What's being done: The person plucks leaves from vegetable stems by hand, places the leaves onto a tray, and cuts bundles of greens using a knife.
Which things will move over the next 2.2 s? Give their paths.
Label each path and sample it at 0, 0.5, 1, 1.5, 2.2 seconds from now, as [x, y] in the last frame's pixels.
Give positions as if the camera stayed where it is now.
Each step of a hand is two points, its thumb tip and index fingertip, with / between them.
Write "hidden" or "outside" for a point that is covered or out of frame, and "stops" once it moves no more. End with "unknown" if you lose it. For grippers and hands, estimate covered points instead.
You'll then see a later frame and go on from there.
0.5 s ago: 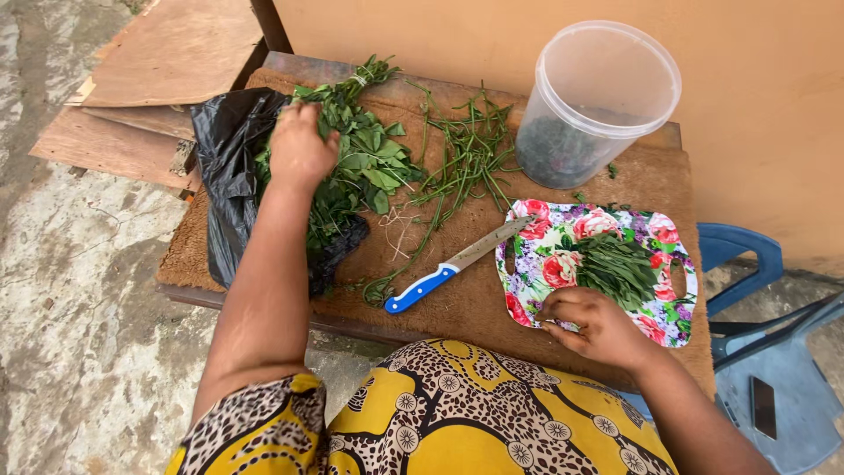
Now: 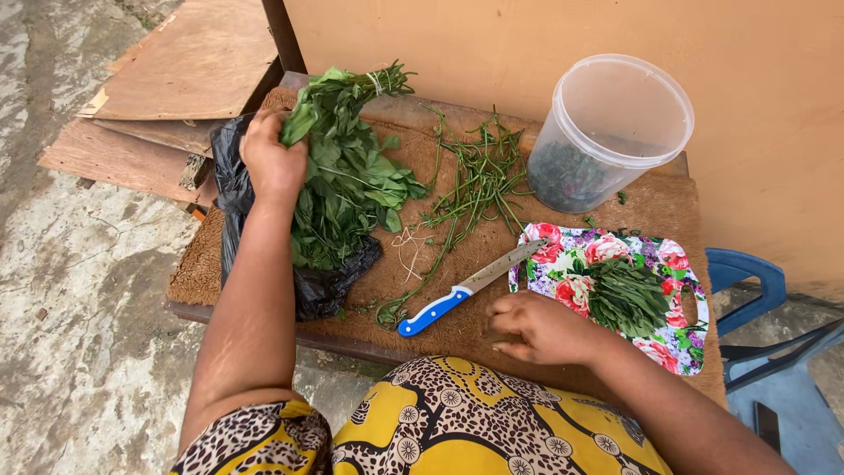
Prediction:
tied bunch of leafy greens: [340, 139] [323, 59] [380, 154] [361, 203] [361, 201]
blue-handled knife: [470, 286] [470, 286] [470, 286] [458, 289] [335, 303]
left hand: [300, 129]/[289, 115] [210, 37]/[198, 5] [331, 100]/[327, 60] [428, 328]/[430, 299] [290, 351]/[273, 315]
right hand: [497, 349]/[493, 334] [469, 143]/[488, 70] [457, 235]/[458, 210] [453, 261]/[443, 262] [469, 262]/[465, 231]

